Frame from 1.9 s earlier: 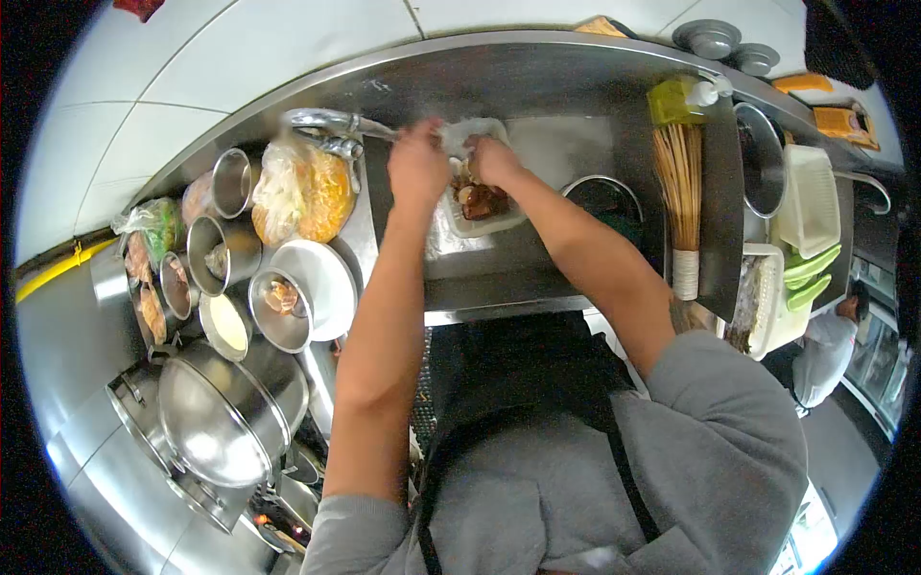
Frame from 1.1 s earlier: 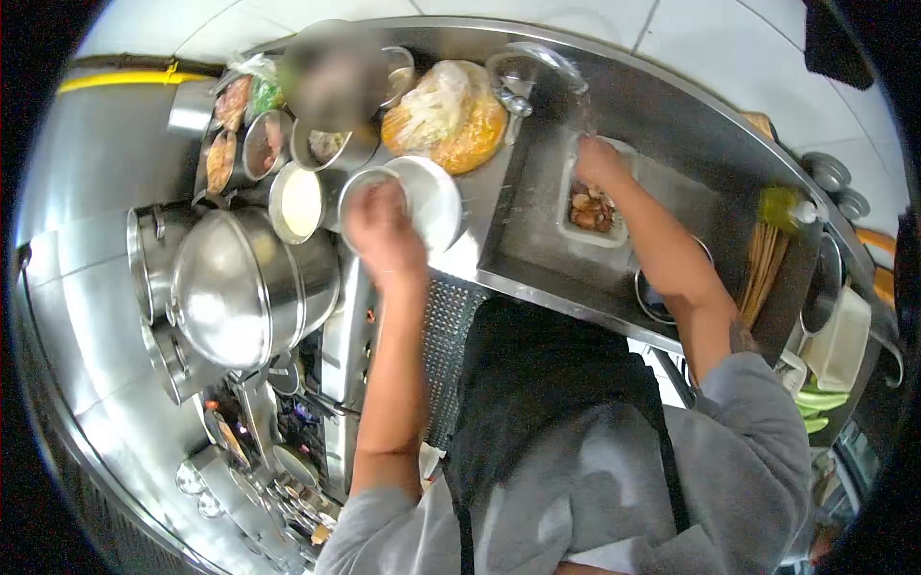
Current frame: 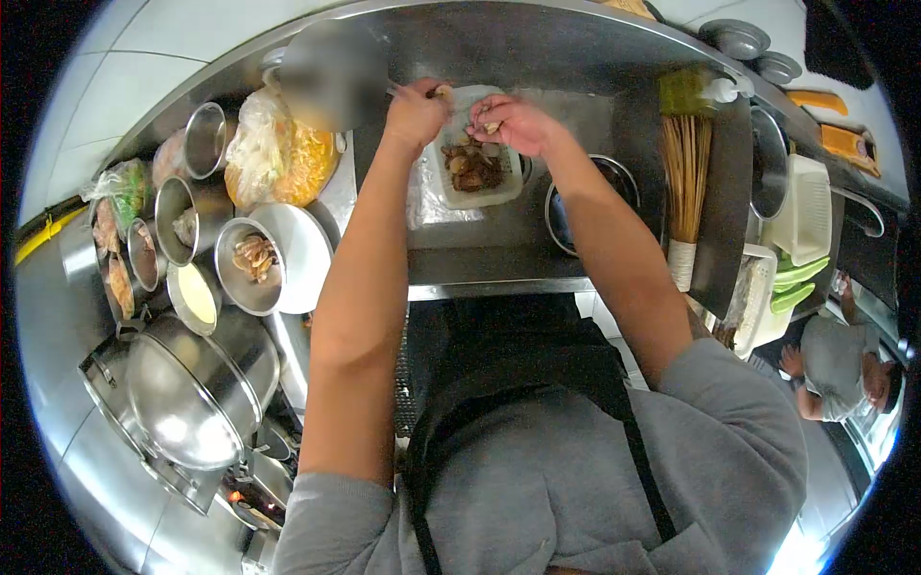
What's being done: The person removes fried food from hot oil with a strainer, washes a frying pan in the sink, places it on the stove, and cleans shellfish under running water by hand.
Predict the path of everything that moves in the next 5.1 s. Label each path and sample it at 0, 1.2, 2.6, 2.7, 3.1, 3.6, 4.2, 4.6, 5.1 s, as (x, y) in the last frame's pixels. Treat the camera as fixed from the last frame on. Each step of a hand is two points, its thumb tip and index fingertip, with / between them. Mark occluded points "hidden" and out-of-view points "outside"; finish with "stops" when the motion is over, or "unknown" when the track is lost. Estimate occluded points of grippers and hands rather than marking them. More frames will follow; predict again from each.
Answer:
white plastic basket: (476, 148) (476, 148) (476, 148) (476, 148) (476, 148) (475, 157) (462, 164) stops
handful of brown clams: (439, 95) (443, 87) (424, 78) (393, 100) (418, 118) (436, 93) (432, 90) (388, 124) (419, 136)
left hand: (446, 101)/(447, 90) (454, 89)/(452, 78) (430, 81)/(419, 70) (399, 97)/(388, 91) (402, 99)/(406, 92) (438, 80)/(438, 75) (427, 95)/(433, 83) (393, 127)/(389, 117) (413, 118)/(414, 111)
right hand: (482, 115)/(474, 108) (458, 137)/(462, 131) (441, 137)/(438, 130) (433, 122)/(428, 120) (434, 111)/(438, 115) (505, 159)/(511, 149) (476, 154)/(476, 147) (437, 129)/(427, 124) (441, 110)/(431, 96)

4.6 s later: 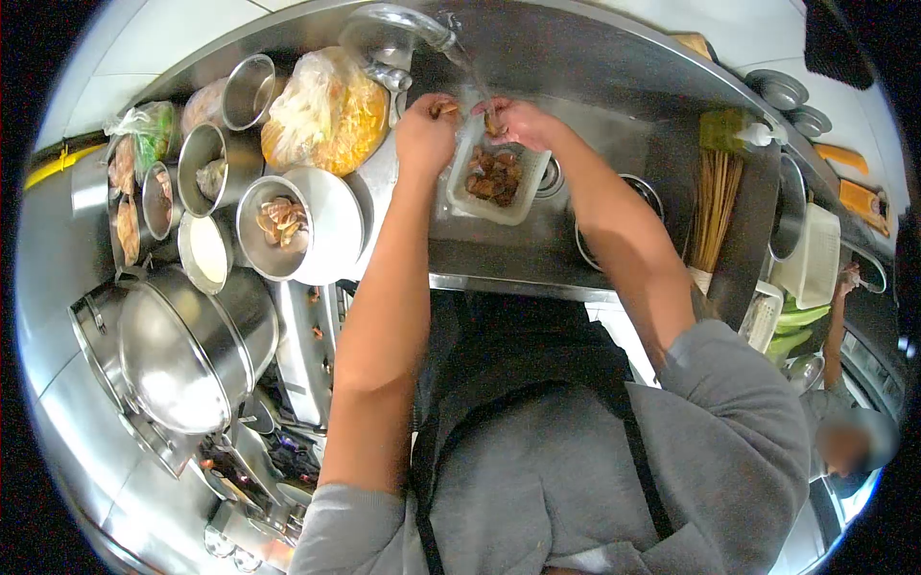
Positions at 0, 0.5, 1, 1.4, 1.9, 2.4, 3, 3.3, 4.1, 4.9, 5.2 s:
handful of brown clams: (445, 109) (473, 127) (503, 102) (501, 89) (469, 140) (387, 168) (269, 224) hidden hidden hidden hidden
handful of brown clams: hidden hidden hidden hidden hidden hidden hidden (512, 122) (517, 116) (504, 90) (504, 82)
left hand: (449, 113)/(446, 103) (471, 108)/(471, 101) (504, 82)/(507, 74) (512, 86)/(512, 72) (471, 150)/(477, 133) (402, 215)/(400, 196) (273, 220)/(254, 204) (455, 141)/(447, 121) (514, 118)/(516, 119) (513, 84)/(515, 82) (512, 67)/(512, 62)
right hand: (486, 124)/(476, 118) (498, 106)/(489, 90) (521, 84)/(518, 64) (496, 159)/(496, 151) (493, 138)/(499, 135) (437, 155)/(436, 151) (520, 145)/(514, 137) (517, 132)/(512, 118) (527, 126)/(527, 112) (487, 150)/(493, 145) (483, 148)/(487, 146)

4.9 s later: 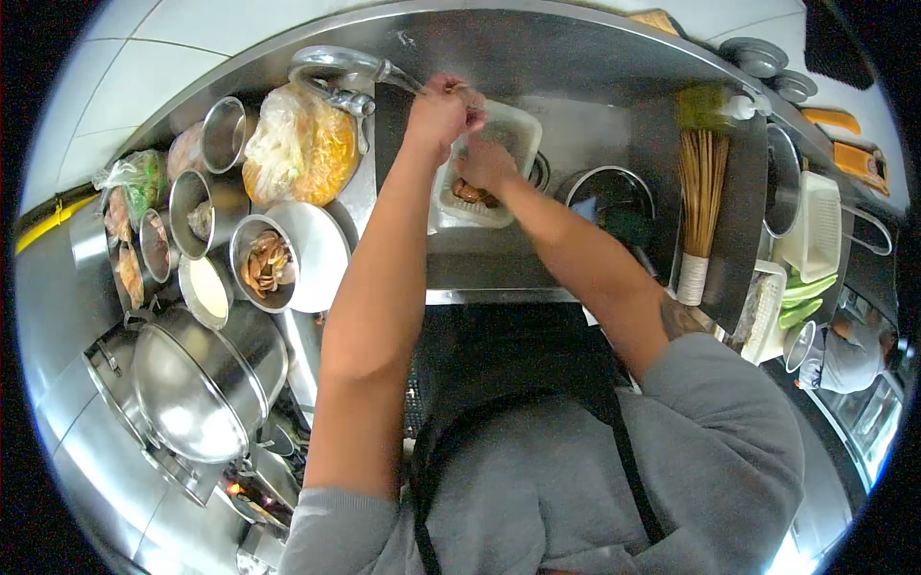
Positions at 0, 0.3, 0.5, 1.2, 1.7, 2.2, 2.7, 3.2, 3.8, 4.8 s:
handful of brown clams: (466, 101) (463, 94) (462, 94) (461, 103) (455, 148) (443, 107) (355, 171) (259, 265) hidden hidden
handful of brown clams: hidden hidden hidden hidden hidden hidden hidden hidden (452, 129) (490, 154)
left hand: (474, 93)/(477, 90) (469, 77)/(469, 71) (480, 86)/(481, 81) (471, 99)/(476, 92) (449, 125)/(459, 120) (448, 108)/(443, 105) (367, 211)/(366, 183) (366, 225)/(349, 205) (468, 188)/(460, 175) (476, 150)/(474, 134)
right hand: (464, 159)/(470, 153) (461, 157)/(466, 155) (470, 133)/(460, 140) (462, 158)/(470, 154) (453, 132)/(458, 123) (474, 138)/(479, 130) (486, 172)/(481, 164) (497, 165)/(481, 155) (442, 121)/(444, 126) (483, 133)/(478, 136)

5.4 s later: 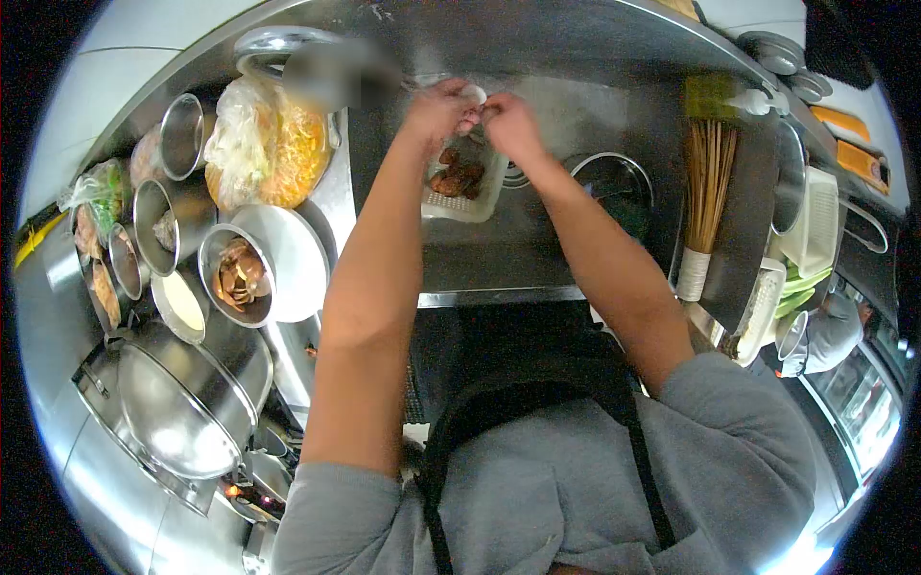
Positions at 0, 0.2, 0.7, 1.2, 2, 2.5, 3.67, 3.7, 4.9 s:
handful of brown clams: (472, 99) (469, 82) (464, 137) (474, 145) (447, 124) (467, 125) (415, 112) (417, 112) hidden
left hand: (477, 94)/(477, 89) (475, 86)/(469, 74) (459, 128)/(460, 122) (492, 143)/(484, 139) (456, 125)/(454, 116) (468, 119)/(466, 112) (413, 90)/(427, 79) (414, 89)/(428, 78) (231, 291)/(213, 277)
right hand: (478, 112)/(481, 102) (451, 159)/(455, 153) (479, 131)/(478, 135) (495, 158)/(487, 149) (459, 132)/(457, 126) (469, 109)/(467, 107) (423, 107)/(420, 102) (427, 107)/(422, 103) (411, 115)/(395, 117)

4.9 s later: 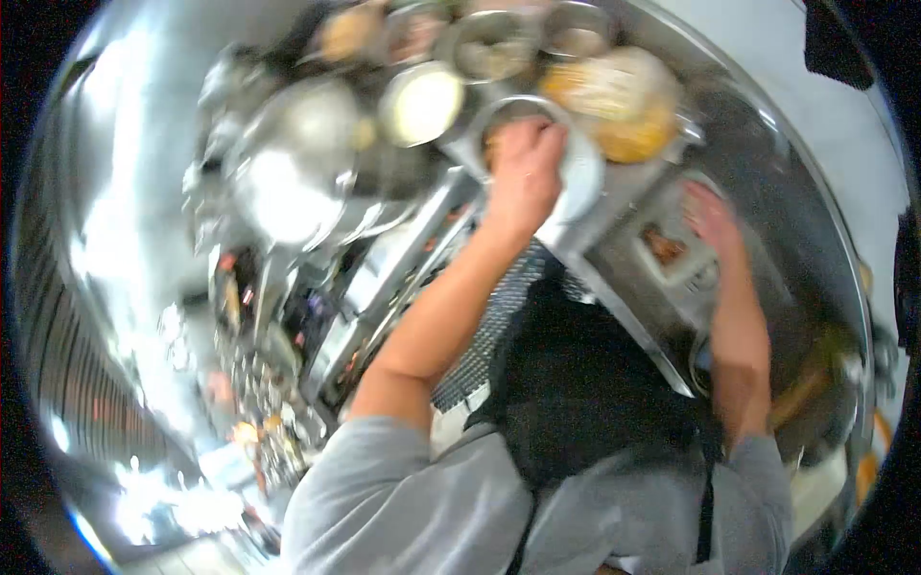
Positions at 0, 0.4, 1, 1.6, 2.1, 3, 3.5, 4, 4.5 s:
handful of brown clams: hidden hidden (742, 189) (709, 204) (741, 193) (743, 189) (721, 198) (734, 187) (718, 240)
left hand: (560, 155)/(563, 134) (686, 195)/(678, 165) (745, 187)/(736, 183) (714, 189)/(723, 195) (746, 204)/(744, 199) (744, 190)/(746, 184) (733, 182)/(736, 181) (744, 193)/(744, 189) (726, 238)/(726, 233)
right hand: (705, 193)/(691, 182) (707, 188)/(701, 183) (735, 223)/(736, 213) (724, 189)/(721, 183) (679, 247)/(676, 233) (704, 205)/(699, 204) (736, 197)/(731, 197) (674, 219)/(674, 222) (728, 245)/(719, 242)

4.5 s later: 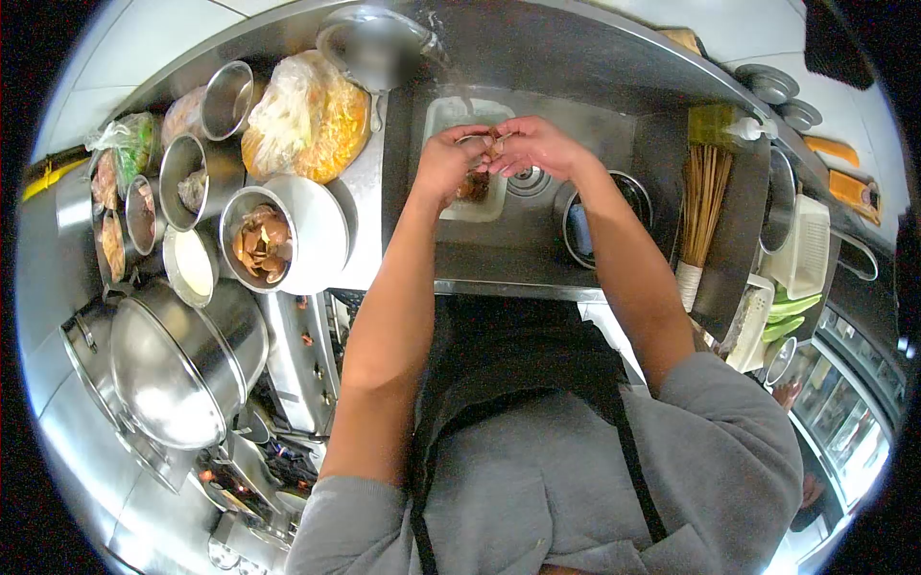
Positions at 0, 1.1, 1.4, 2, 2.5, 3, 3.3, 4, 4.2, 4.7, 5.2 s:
handful of brown clams: (485, 147) (477, 137) (461, 126) (465, 131) (466, 134) (476, 91) (437, 108) (482, 120) (468, 117) (465, 126) (483, 117)
left hand: (489, 138)/(490, 132) (474, 132)/(478, 131) (454, 106)/(449, 105) (462, 103)/(468, 97) (459, 104)/(474, 108) (488, 82)/(490, 82) (451, 106)/(448, 105) (484, 107)/(483, 101) (468, 93)/(471, 91) (454, 102)/(471, 93) (484, 89)/(492, 88)
right hand: (496, 142)/(488, 146) (489, 119)/(485, 127) (470, 115)/(475, 122) (488, 85)/(485, 80) (464, 106)/(465, 108) (471, 191)/(462, 183) (487, 153)/(485, 144) (491, 114)/(494, 105) (485, 111)/(481, 104) (476, 88)/(477, 76) (502, 90)/(497, 87)

